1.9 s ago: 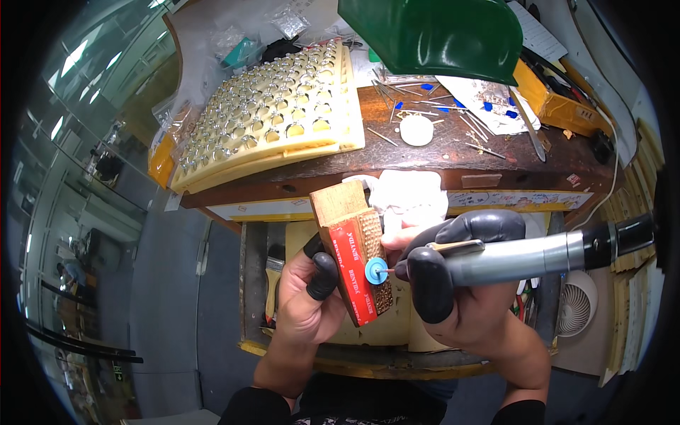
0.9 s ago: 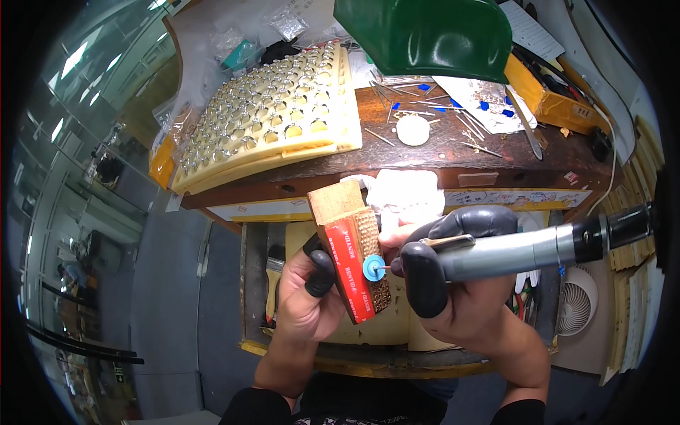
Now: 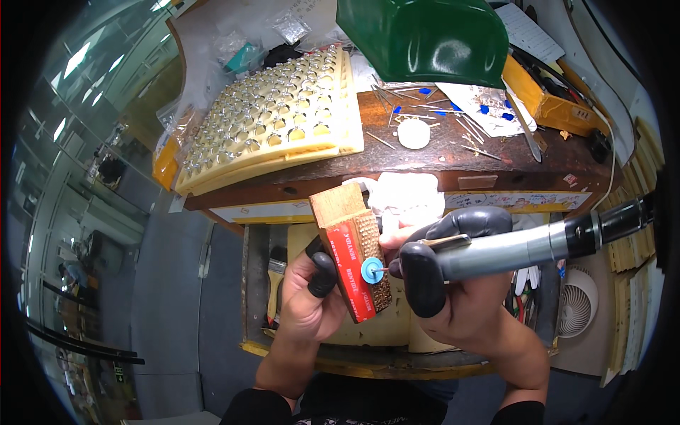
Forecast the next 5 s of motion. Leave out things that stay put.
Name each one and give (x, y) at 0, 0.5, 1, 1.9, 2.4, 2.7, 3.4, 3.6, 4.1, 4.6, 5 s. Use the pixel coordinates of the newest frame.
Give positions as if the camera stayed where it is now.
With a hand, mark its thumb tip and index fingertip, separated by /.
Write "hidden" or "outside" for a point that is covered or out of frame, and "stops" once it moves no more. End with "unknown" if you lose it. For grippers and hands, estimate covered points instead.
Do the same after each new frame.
silver rotary handpiece with blue polishing wheel: (505, 253) (504, 252) (505, 247) (501, 227) (500, 227) (498, 227) (498, 227) (498, 227) (502, 222) stops
left hand: (318, 269)/(351, 229) (320, 273)/(352, 232) (318, 267)/(353, 225) (313, 257)/(355, 220) (317, 263)/(357, 217) (318, 262)/(355, 218) (320, 266)/(351, 223) (324, 264)/(352, 223) (308, 252)/(351, 218) (310, 253)/(357, 214) (313, 256)/(355, 218)
right hand: (401, 260)/(398, 251) (401, 259)/(398, 251) (400, 270)/(400, 254) (393, 255)/(419, 240) (393, 250)/(421, 237) (402, 243)/(411, 237) (391, 252)/(421, 237) (389, 252)/(420, 237) (422, 233)/(405, 237) (412, 241)/(417, 232) (397, 250)/(419, 231)

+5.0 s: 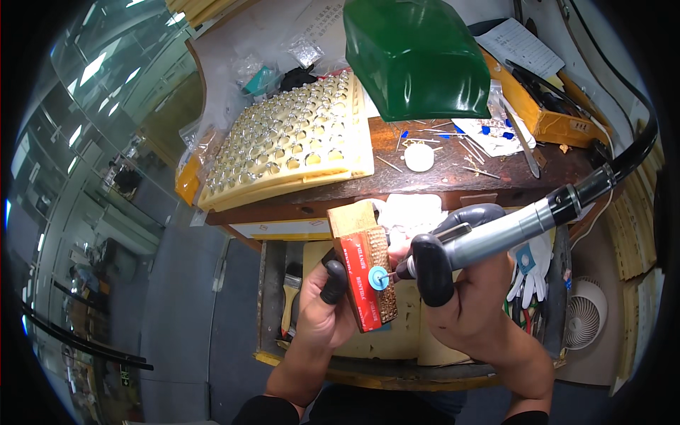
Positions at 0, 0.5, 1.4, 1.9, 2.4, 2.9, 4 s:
right hand: (401, 263)/(421, 247) (399, 262)/(421, 248) (396, 262)/(423, 245) (402, 260)/(413, 247) (395, 268)/(416, 250) (399, 262)/(408, 249) (410, 253)/(409, 240)

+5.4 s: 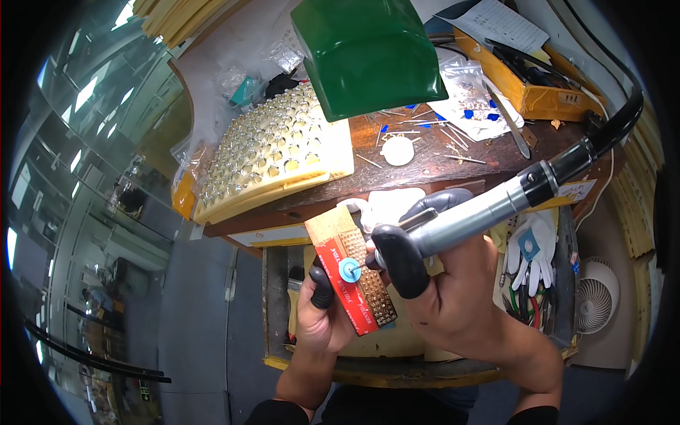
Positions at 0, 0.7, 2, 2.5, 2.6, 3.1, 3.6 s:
silver rotary handpiece with blue polishing wheel: (470, 218) (470, 213) (468, 214) (477, 213) (480, 215) (486, 222) (483, 220)
right hand: (389, 245)/(390, 235) (396, 246)/(395, 226) (386, 245)/(393, 228) (395, 252)/(401, 222) (393, 261)/(405, 225) (401, 245)/(406, 245) (398, 249)/(402, 235)

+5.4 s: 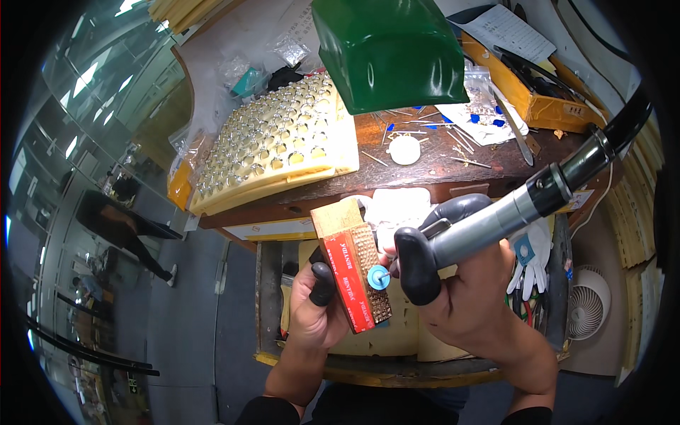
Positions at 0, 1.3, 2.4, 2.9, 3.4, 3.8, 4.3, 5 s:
silver rotary handpiece with blue polishing wheel: (486, 223) (489, 228) (493, 230) (495, 230) (494, 229) (494, 229) (498, 231) (486, 230)
left hand: (313, 273)/(347, 233) (315, 276)/(348, 232) (314, 277)/(347, 234) (312, 273)/(347, 234) (314, 277)/(347, 234) (315, 276)/(349, 234) (316, 276)/(352, 235) (338, 274)/(361, 236)
right hand: (402, 244)/(410, 239) (401, 246)/(410, 242) (404, 250)/(404, 248) (405, 251)/(402, 243) (404, 250)/(404, 244) (403, 253)/(403, 243) (405, 252)/(406, 245) (426, 234)/(441, 213)

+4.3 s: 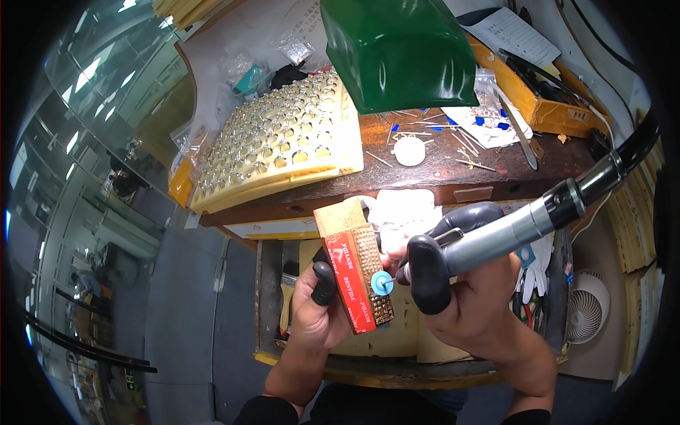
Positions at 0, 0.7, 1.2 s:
left hand: (317, 277)/(354, 236) (340, 276)/(363, 238) (322, 273)/(355, 238)
right hand: (409, 254)/(409, 248) (430, 237)/(445, 216) (409, 256)/(417, 265)

